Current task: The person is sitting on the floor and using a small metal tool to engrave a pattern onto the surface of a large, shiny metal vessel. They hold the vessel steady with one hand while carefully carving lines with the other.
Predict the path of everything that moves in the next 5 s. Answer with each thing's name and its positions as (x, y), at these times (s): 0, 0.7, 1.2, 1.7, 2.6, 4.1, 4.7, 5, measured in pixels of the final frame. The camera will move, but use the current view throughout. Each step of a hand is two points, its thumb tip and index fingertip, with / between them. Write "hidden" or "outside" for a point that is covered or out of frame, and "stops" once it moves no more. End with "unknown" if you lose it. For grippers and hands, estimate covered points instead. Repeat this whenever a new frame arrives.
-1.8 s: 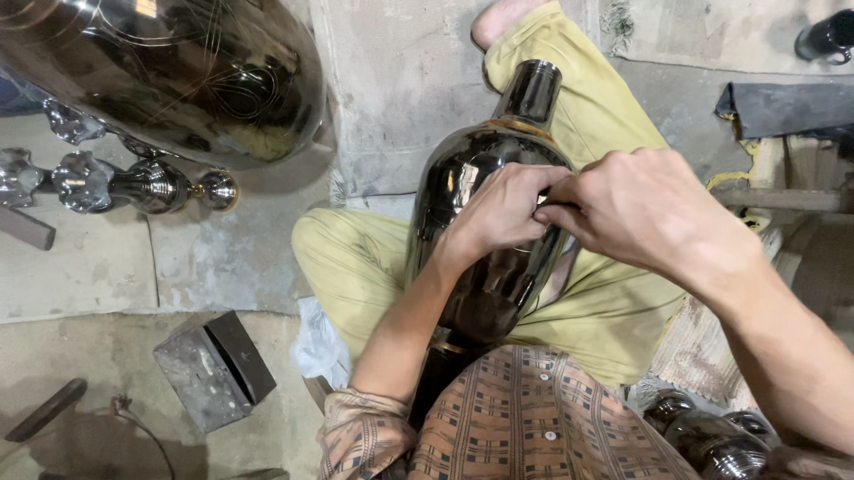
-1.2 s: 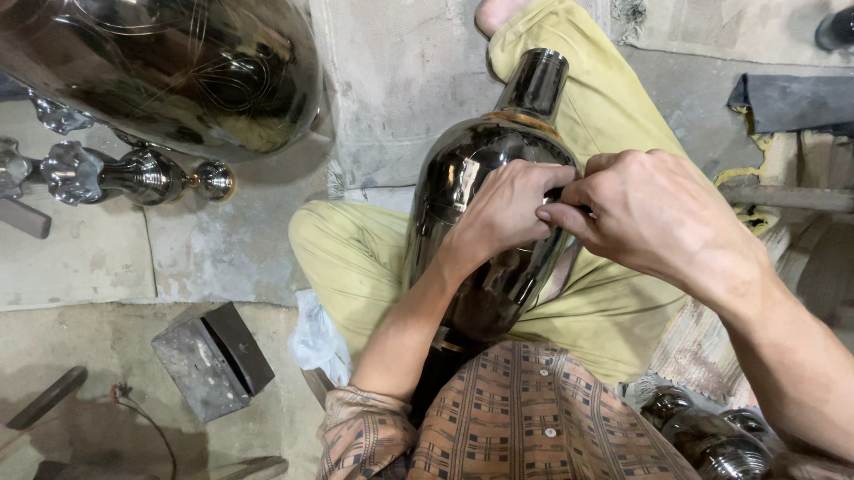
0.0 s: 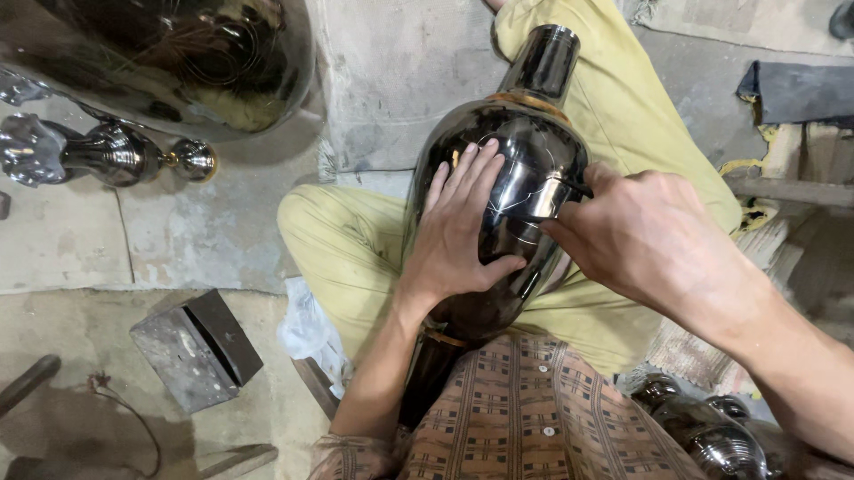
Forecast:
glossy black metal vase with a brass neck ring: (491, 213) (494, 211) (492, 207) (502, 203) (517, 207) (536, 207) (503, 202) (498, 191)
dark metal divider compass: (571, 203) (562, 212) (556, 220) (568, 219) (605, 245) (596, 233) (600, 170) (593, 179)
left hand: (530, 263)/(495, 152) (522, 263)/(517, 196) (520, 265)/(517, 203) (520, 265)/(513, 185) (523, 275)/(530, 198) (536, 267)/(528, 197) (538, 259)/(538, 207) (540, 246)/(542, 192)
right hand: (551, 231)/(589, 242) (545, 236)/(568, 233) (555, 249)/(556, 239) (600, 246)/(610, 250) (603, 258)/(615, 220) (612, 239)/(595, 195) (606, 178)/(561, 141) (634, 193)/(556, 155)

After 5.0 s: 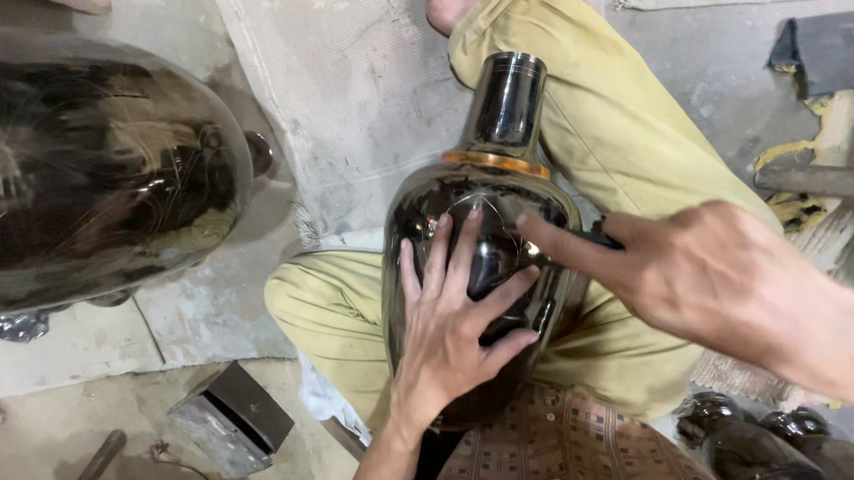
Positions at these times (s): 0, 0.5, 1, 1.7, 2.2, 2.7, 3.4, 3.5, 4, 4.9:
glossy black metal vase with a brass neck ring: (480, 273) (472, 253) (484, 253) (501, 256) (492, 254) (478, 257) (475, 257) stops
dark metal divider compass: (594, 247) (595, 236) (688, 254) (691, 254) (692, 263) (626, 287) (619, 283) (618, 283) (615, 277) (573, 232)
left hand: (535, 335)/(531, 271) (534, 339)/(531, 270) (539, 350)/(536, 290) (532, 356)/(512, 288) (540, 347)/(538, 294) (534, 342)/(541, 281) (535, 347)/(540, 283) (534, 347)/(541, 282) (534, 348)/(538, 283) (534, 349)/(534, 277)
right hand: (649, 260)/(545, 221) (597, 270)/(530, 204) (659, 302)/(629, 242) (661, 264)/(712, 215) (649, 279)/(701, 217) (604, 317)/(613, 240) (603, 316)/(607, 244) (599, 315)/(604, 244) (601, 316)/(598, 247) (574, 271)/(536, 213)

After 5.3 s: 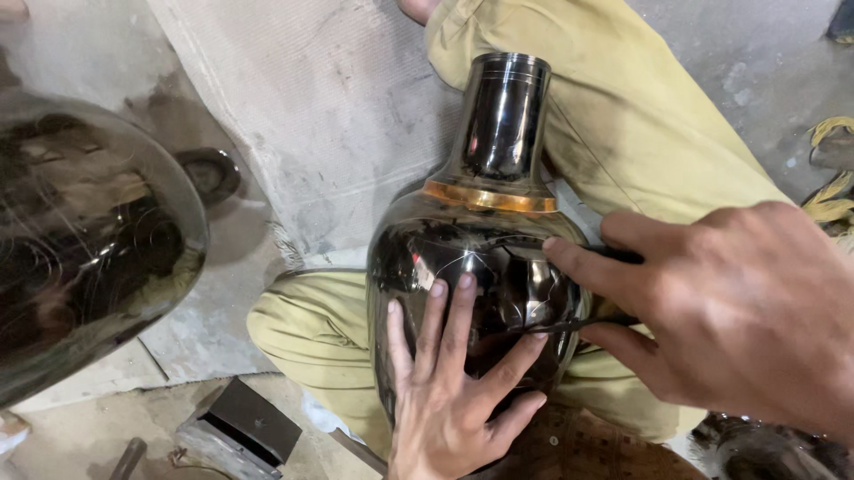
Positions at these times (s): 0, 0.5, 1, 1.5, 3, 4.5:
glossy black metal vase with a brass neck ring: (475, 296) (483, 286) (484, 286) (477, 293) (471, 296) (433, 388)
dark metal divider compass: (608, 291) (627, 321) (623, 344) (625, 334) (620, 320) (525, 375)
left hand: (540, 398)/(539, 334) (543, 393)/(520, 332) (543, 390)/(514, 336) (538, 389)/(514, 327) (533, 393)/(522, 329) (416, 399)/(408, 319)
right hand: (594, 341)/(562, 250) (592, 363)/(594, 270) (594, 385)/(606, 294) (590, 368)/(611, 276) (580, 349)/(612, 267) (496, 411)/(532, 380)

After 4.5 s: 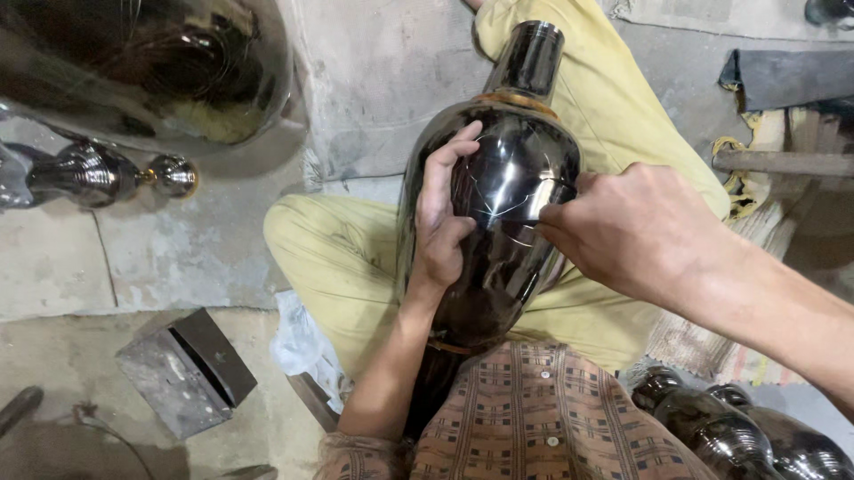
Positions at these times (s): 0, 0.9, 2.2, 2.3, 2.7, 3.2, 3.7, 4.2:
glossy black metal vase with a brass neck ring: (486, 216) (486, 212) (514, 197) (516, 197) (517, 199) (485, 217) (477, 234) (506, 198)
dark metal divider compass: (563, 213) (578, 227) (586, 220) (588, 218) (594, 223) (592, 204) (644, 225) (664, 220)
left hand: (468, 227)/(476, 141) (484, 220)/(512, 158) (504, 228)/(548, 169) (506, 229)/(548, 171) (499, 230)/(522, 163) (414, 156)/(409, 130) (391, 180)/(424, 173) (558, 258)/(552, 226)
right hand: (538, 242)/(562, 235) (585, 230)/(571, 224) (620, 222)/(593, 186) (596, 259)/(602, 183) (639, 222)/(600, 198) (596, 188)/(581, 184) (625, 215)/(614, 193) (633, 233)/(679, 170)

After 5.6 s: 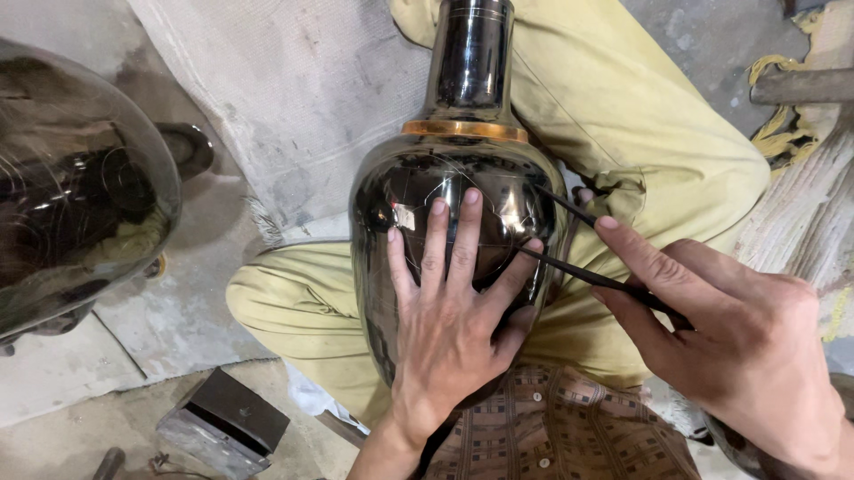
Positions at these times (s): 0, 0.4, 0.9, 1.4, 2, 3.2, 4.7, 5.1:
dark metal divider compass: (624, 267) (625, 267) (622, 270) (618, 270) (618, 268) (605, 221) (578, 195) (603, 223)
left hand: (528, 315)/(540, 249) (529, 314)/(541, 248) (531, 313)/(539, 250) (528, 314)/(538, 250) (529, 312)/(538, 250) (529, 306)/(523, 252) (530, 305)/(512, 240) (527, 309)/(514, 243)
right hand: (606, 302)/(610, 217) (606, 302)/(612, 216) (608, 306)/(611, 225) (606, 307)/(605, 229) (604, 305)/(607, 227) (592, 262)/(553, 176) (588, 225)/(529, 163) (587, 261)/(576, 186)

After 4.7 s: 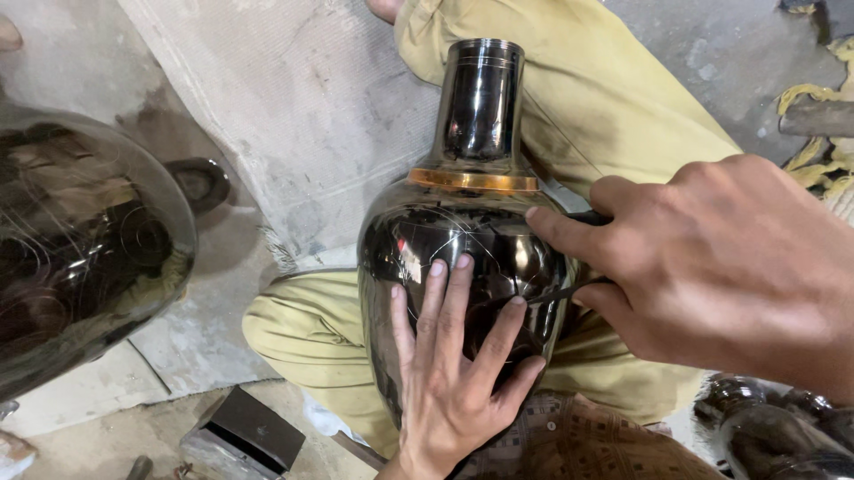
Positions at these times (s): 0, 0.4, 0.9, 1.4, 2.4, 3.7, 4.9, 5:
glossy black metal vase with a brass neck ring: (464, 277) (464, 282) (464, 285) (455, 301) (435, 349) (451, 337) (459, 317) (459, 315)
dark metal divider compass: (587, 253) (613, 278) (619, 304) (609, 293) (534, 358) (570, 373) (627, 359) (628, 358)
left hand: (538, 358)/(519, 297) (535, 361)/(521, 300) (529, 359)/(518, 301) (526, 364)/(506, 307) (419, 357)/(402, 307) (424, 350)/(436, 289) (523, 384)/(477, 285) (519, 378)/(477, 287)
right hand: (596, 286)/(537, 215) (596, 318)/(586, 237) (592, 330)/(602, 259) (593, 324)/(587, 229) (529, 384)/(500, 329) (544, 400)/(559, 311) (583, 393)/(582, 309) (584, 392)/(574, 307)

